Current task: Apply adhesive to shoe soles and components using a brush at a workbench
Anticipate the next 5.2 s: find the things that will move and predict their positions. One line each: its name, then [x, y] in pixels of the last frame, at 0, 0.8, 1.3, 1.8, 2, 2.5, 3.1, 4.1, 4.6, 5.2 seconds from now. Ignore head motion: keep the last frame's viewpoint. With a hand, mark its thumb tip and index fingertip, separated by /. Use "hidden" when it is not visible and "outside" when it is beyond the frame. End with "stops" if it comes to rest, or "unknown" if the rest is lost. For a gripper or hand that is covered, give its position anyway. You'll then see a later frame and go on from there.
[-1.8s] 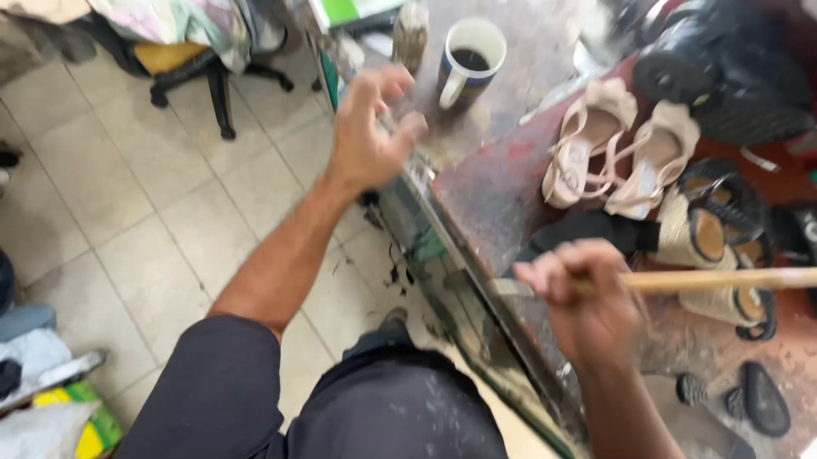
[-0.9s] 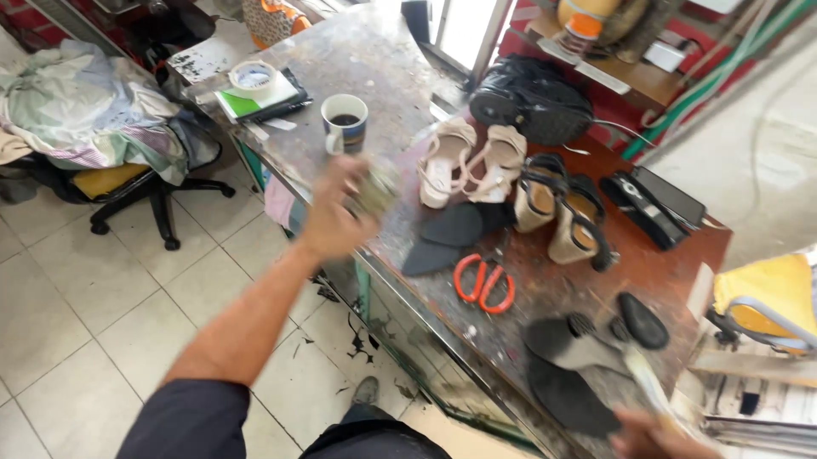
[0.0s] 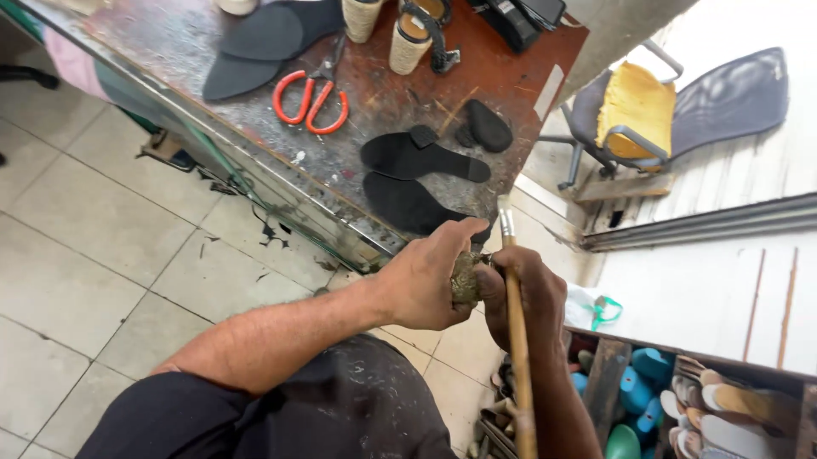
long wooden-handled brush: [518, 338] [588, 231] [552, 138] [693, 132] [677, 125] [670, 121] outside outside outside [650, 260]
small glue bottle: [465, 277] [490, 215] [500, 63] [483, 61] [483, 61] [483, 61] [483, 61] [483, 61] [483, 61] hidden
glue bottle cap: [485, 274] [535, 189] [534, 104] [521, 107] [521, 107] [521, 107] [521, 107] [521, 107] [521, 107] hidden
black shoe sole: [415, 208] [415, 208] [415, 208] [415, 208] [415, 208] [415, 208] [401, 214] [405, 211] [402, 211] [403, 221]
left hand: [468, 305]/[480, 226] [512, 232]/[518, 190] [516, 88]/[502, 44] [466, 84]/[445, 61] [374, 143]/[357, 133] [466, 241]/[459, 223] [455, 239]/[456, 217] [452, 238]/[454, 215] [448, 240]/[457, 219] [434, 256]/[448, 243]
right hand: [485, 274]/[501, 265] [527, 211]/[552, 187] [526, 108]/[548, 89] [655, 105]/[633, 100] [634, 117]/[631, 110] [633, 121]/[639, 117] [556, 3]/outside [551, 1]/outside outside/[588, 8] [629, 255]/[645, 253]

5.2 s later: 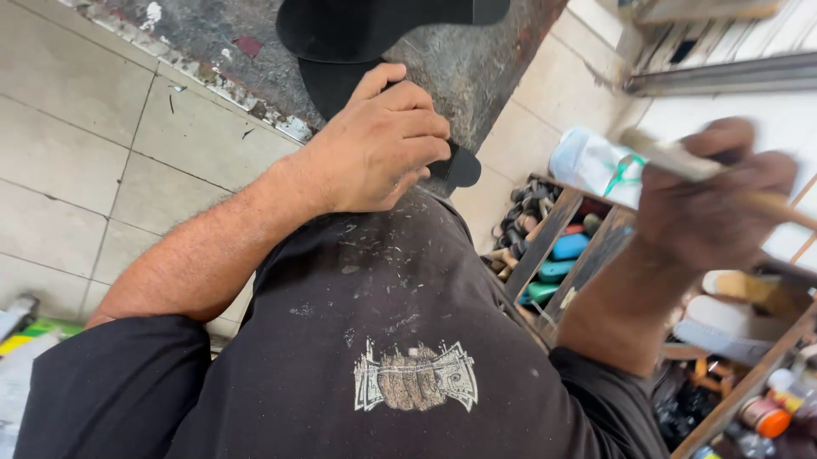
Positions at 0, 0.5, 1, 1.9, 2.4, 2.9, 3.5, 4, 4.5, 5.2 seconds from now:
long wooden-handled brush: [740, 194] [634, 232] [635, 217] [636, 243] [636, 247] [634, 238] [640, 221] [639, 222] [632, 227] [641, 220]
black shoe sole: [377, 115] [397, 118] [398, 126] [391, 130] [389, 134] [392, 133] stops
left hand: [420, 172]/[440, 158] [431, 156]/[446, 152] [436, 153]/[444, 157] stops
right hand: [709, 181]/[737, 182] [520, 200]/[528, 194] [517, 182]/[524, 186] [514, 196]/[520, 199] [508, 185]/[518, 191] [507, 182]/[516, 189] [522, 184]/[527, 187] [509, 172]/[516, 176] [508, 190]/[513, 192] [527, 188]/[524, 193]

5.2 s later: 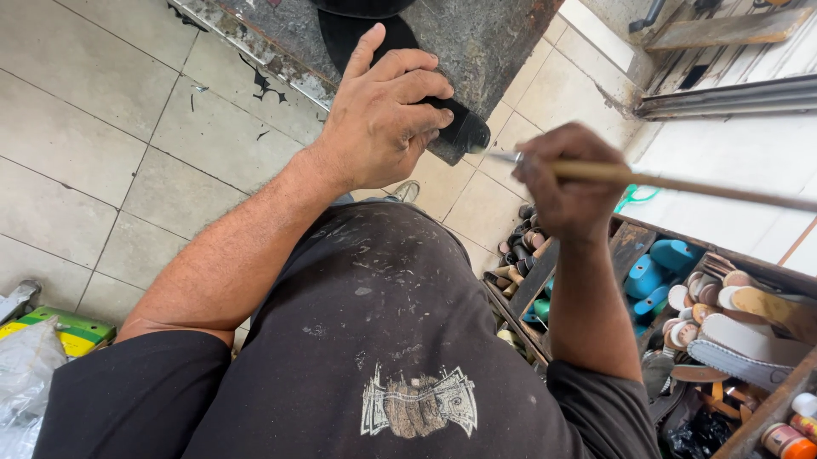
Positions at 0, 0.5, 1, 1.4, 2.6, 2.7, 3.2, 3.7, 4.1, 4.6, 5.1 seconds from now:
long wooden-handled brush: [645, 180] [643, 140] [651, 145] [637, 190] [648, 168] [647, 166] [660, 145] [650, 160] [655, 139] [642, 171] [634, 173]
right hand: [529, 150]/[526, 156] [512, 121]/[530, 124] [520, 109]/[535, 116] [508, 140]/[519, 151] [512, 128]/[525, 139] [511, 124]/[525, 138] [538, 134]/[547, 144] [506, 150]/[510, 157] [521, 109]/[527, 118] [493, 149]/[502, 158] [496, 148]/[505, 154]

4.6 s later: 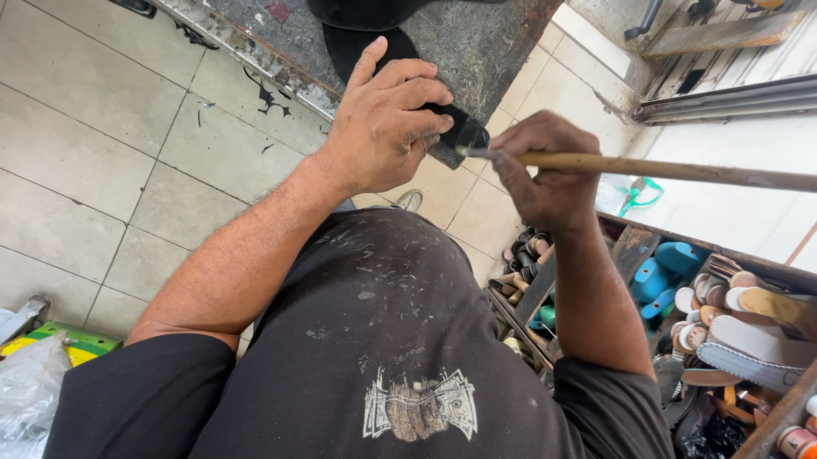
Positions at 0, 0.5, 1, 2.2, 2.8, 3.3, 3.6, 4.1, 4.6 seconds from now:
long wooden-handled brush: [638, 167] [630, 169] [636, 169] [636, 113] [651, 147] [642, 181] [627, 186] [642, 180] [634, 169]
right hand: [492, 150]/[502, 159] [495, 149]/[504, 155] [498, 125]/[517, 133] [512, 104]/[534, 107] [547, 111]/[567, 118] [529, 135]/[542, 141] [498, 148]/[506, 157] [521, 145]/[530, 156] [495, 159]/[504, 162]

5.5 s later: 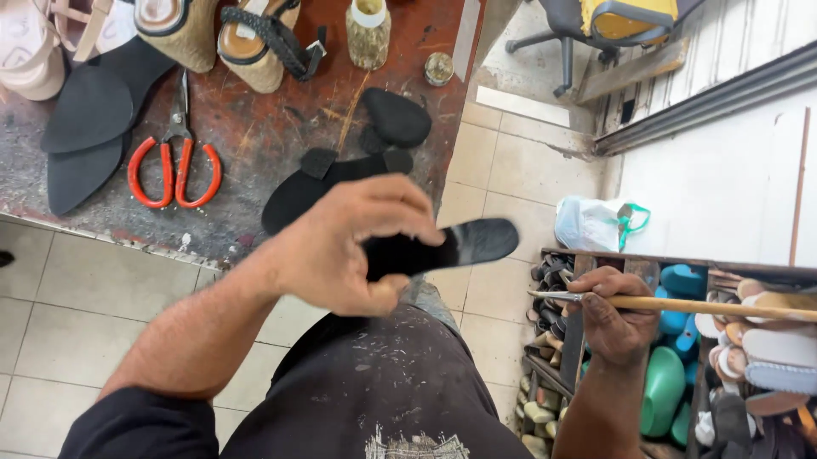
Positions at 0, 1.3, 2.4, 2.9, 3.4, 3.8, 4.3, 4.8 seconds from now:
long wooden-handled brush: [677, 305] [640, 229] [565, 347] [573, 340] [555, 288] [548, 275] [555, 330] [546, 307]
black shoe sole: [408, 251] [465, 35] hidden hidden hidden hidden hidden hidden
black shoe sole: [325, 186] [325, 186] [367, 252] stops
left hand: [403, 274]/[440, 236] [416, 98]/[421, 94] [387, 283]/[395, 278] [394, 286]/[406, 281] stops
right hand: [589, 296]/[598, 290] [583, 227]/[595, 218] [473, 313]/[489, 313] [457, 303]/[468, 308] [455, 286]/[467, 288] [457, 275]/[472, 278] [444, 298]/[458, 301] [453, 301]/[469, 301]

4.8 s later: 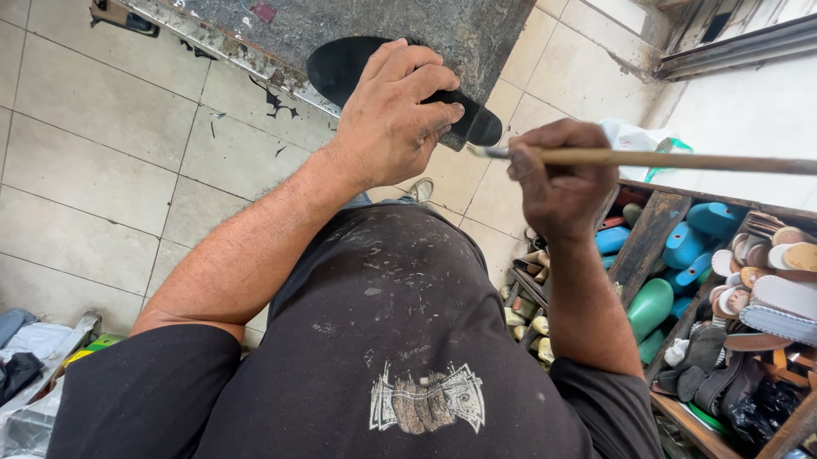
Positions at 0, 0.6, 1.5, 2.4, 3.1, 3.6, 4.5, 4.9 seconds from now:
long wooden-handled brush: [645, 159] [660, 106] [657, 222] outside outside outside outside [646, 166]
left hand: [448, 116]/[457, 117] [445, 115]/[457, 116] [450, 113]/[460, 112] [361, 112]/[358, 78] outside outside outside [427, 110]/[427, 93]
right hand: [518, 141]/[541, 143] [533, 90]/[557, 95] [515, 182]/[514, 186] outside outside outside outside [533, 136]/[540, 136]

